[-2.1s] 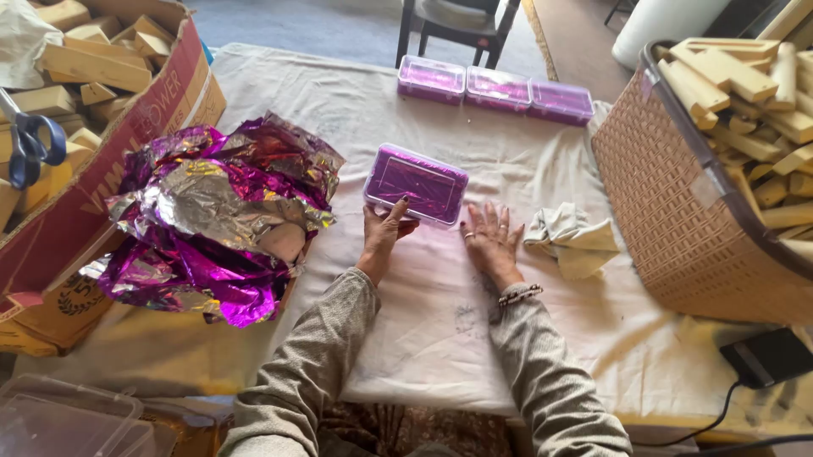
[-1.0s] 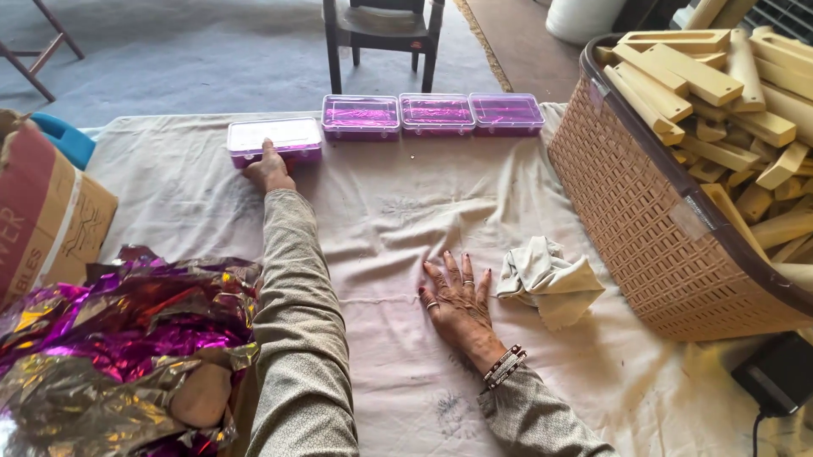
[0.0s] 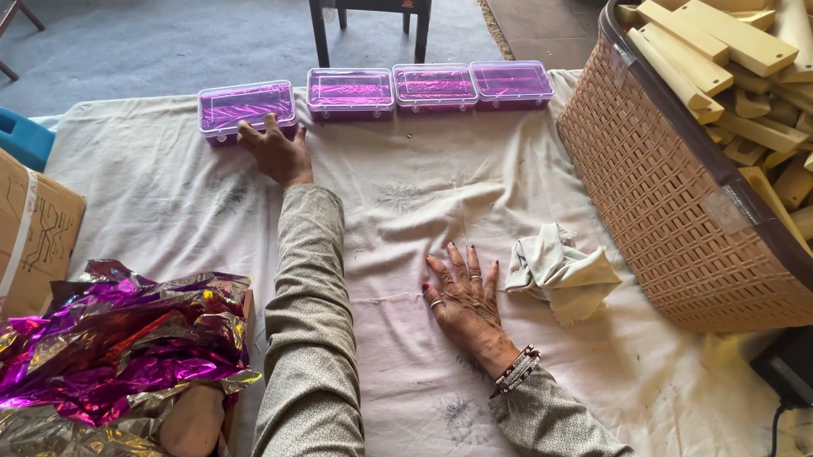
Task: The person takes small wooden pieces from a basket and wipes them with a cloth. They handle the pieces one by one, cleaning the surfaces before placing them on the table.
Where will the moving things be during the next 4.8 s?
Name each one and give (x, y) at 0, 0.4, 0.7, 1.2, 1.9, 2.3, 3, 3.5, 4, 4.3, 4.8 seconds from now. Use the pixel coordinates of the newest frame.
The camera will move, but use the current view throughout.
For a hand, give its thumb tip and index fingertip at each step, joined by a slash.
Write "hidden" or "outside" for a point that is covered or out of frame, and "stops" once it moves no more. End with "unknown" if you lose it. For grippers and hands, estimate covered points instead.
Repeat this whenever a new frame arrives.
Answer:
clear plastic box with purple lining: (248, 112) (255, 104) (248, 107) (252, 109) (274, 102) (274, 100) (266, 93) (266, 96) (270, 96) (283, 90) (285, 91)
left hand: (302, 127)/(270, 117) (301, 119)/(280, 112) (262, 115)/(203, 138) (262, 115)/(265, 126) (287, 118)/(263, 120) (314, 119)/(301, 98) (325, 113)/(328, 102) (287, 132)/(252, 113) (303, 126)/(279, 106) (355, 117)/(340, 116) (356, 125)/(353, 125)

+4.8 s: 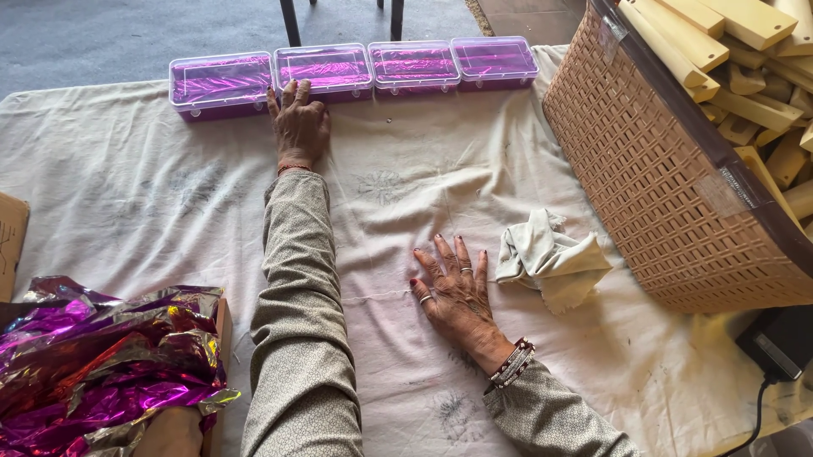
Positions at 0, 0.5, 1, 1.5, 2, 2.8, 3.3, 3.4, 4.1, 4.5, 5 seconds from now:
clear plastic box with purple lining: (221, 84) (220, 84) (219, 80) (138, 288) stops
left hand: (328, 113)/(324, 112) (267, 99)/(231, 88) (292, 111)/(257, 76) (338, 136)/(301, 113) (460, 213)/(453, 178) (456, 339)/(445, 314) (420, 298)/(409, 273) (421, 299)/(411, 277) (424, 306)/(415, 281) stops
right hand: (414, 284)/(417, 251) (415, 283)/(417, 252) (415, 283)/(418, 251) (420, 285)/(426, 254) (480, 241)/(494, 214) outside/(466, 424) (503, 440)/(494, 400) (560, 331)/(563, 320) (767, 87)/outside outside outside

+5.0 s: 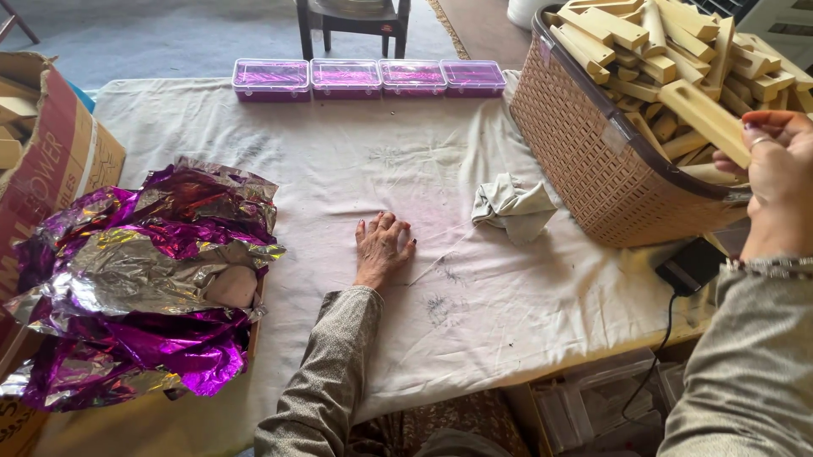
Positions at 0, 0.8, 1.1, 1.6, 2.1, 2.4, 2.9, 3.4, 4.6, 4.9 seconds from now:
grooved wooden piece: (706, 121) (467, 225) stops
grooved wooden piece: hidden hidden (674, 62) (629, 152) (532, 260) stops
left hand: (412, 243)/(406, 226) (413, 226)/(405, 221) (416, 230)/(407, 224) (417, 236)/(409, 226) stops
right hand: (749, 129)/(744, 125) (630, 80)/(646, 65) (659, 74)/(665, 84) (668, 150)/(664, 155) (593, 99)/(591, 105) (608, 47)/(621, 23) (582, 43)/(610, 18) (623, 48)/(635, 38) (549, 211)/(553, 202) (618, 93)/(623, 86)

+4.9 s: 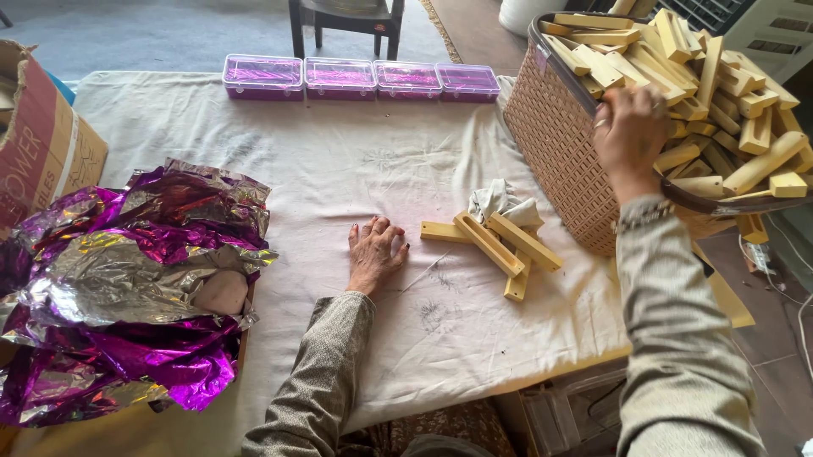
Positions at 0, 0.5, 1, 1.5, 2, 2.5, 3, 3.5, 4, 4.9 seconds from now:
grooved wooden piece: (488, 244) (488, 244) (488, 244) (488, 244) (488, 244) (488, 244) (488, 244) (483, 240) (548, 224) (599, 267)
grooved wooden piece: (523, 241) (523, 241) (523, 241) (523, 241) (523, 241) (523, 241) (523, 241) (541, 251) (552, 229) (592, 273)
grooved wooden piece: hidden (607, 62) (618, 23) (556, 193) (550, 229) stops
grooved wooden piece: hidden hidden hidden hidden hidden (585, 56) (496, 123) (424, 250) stops
grooved wooden piece: hidden hidden hidden hidden hidden (573, 57) (491, 118) (443, 221) (439, 239) (439, 239)
left hand: (405, 247)/(401, 232) (407, 247)/(401, 232) (407, 246)/(402, 231) (409, 245)/(403, 231) (409, 243)/(403, 229) (409, 243)/(403, 229) (409, 226)/(393, 206) (407, 232)/(395, 216) (408, 237)/(399, 223) (408, 241)/(398, 224)
right hand: (605, 108)/(610, 102) (615, 83)/(619, 70) (650, 55)/(653, 42) (570, 181)/(571, 174) (574, 84)/(588, 59) (571, 75)/(592, 69) (495, 147)/(516, 147) (468, 257)/(480, 221) (557, 253)/(563, 225) (602, 281)/(623, 278)

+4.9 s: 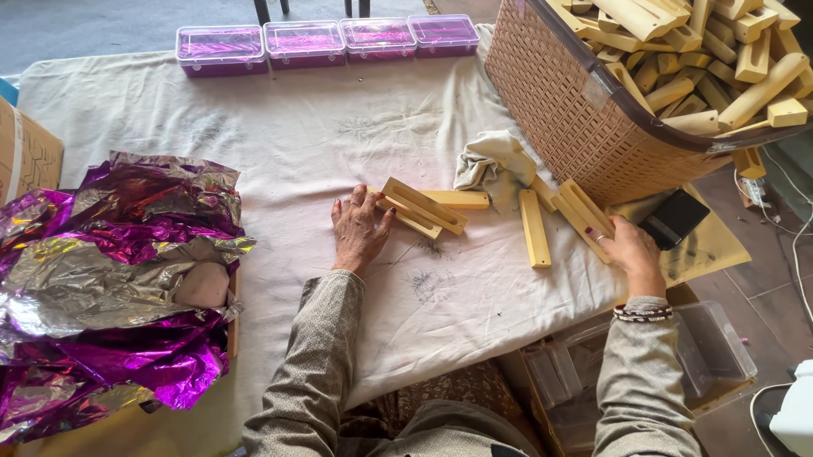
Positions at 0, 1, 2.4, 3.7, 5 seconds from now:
crumpled off-white rag: (494, 165) (494, 165) (475, 163) (447, 163) (397, 212)
grooved wooden piece: (535, 228) (549, 167) (540, 191) stops
grooved wooden piece: (581, 225) (603, 232) hidden hidden hidden
left hand: (392, 211)/(380, 194) (390, 212)/(378, 195) (391, 210)/(381, 192) (372, 186)/(388, 193) (377, 193)/(374, 179)
right hand: (591, 232)/(611, 227) (539, 183)/(555, 159) (488, 174)/(477, 156) (454, 136)/(445, 133) (399, 198)/(393, 194)

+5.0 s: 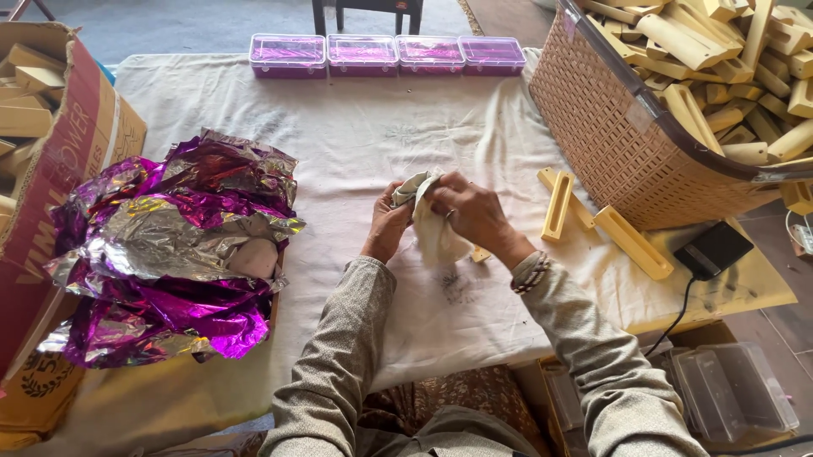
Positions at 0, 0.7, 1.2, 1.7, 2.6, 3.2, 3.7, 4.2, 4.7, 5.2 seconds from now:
crumpled off-white rag: (432, 216) (397, 195) (402, 198) (405, 199) (405, 198) (399, 192) (448, 180) (455, 169) (460, 165) (444, 182)
grooved wooden piece: (451, 231) (451, 231) (451, 231) (451, 231) (451, 231) (451, 231) (434, 235) (407, 172) (449, 220) (440, 228)
left hand: (414, 197)/(413, 184) (372, 189)/(365, 179) (377, 189)/(368, 178) (380, 189)/(373, 180) (385, 187)/(378, 176) (387, 181)/(381, 169) (403, 209)/(422, 177) (393, 181)/(394, 187) (436, 209)/(444, 209) (435, 203)/(444, 214)
right hand: (436, 202)/(430, 197) (643, 231)/(633, 215) unknown

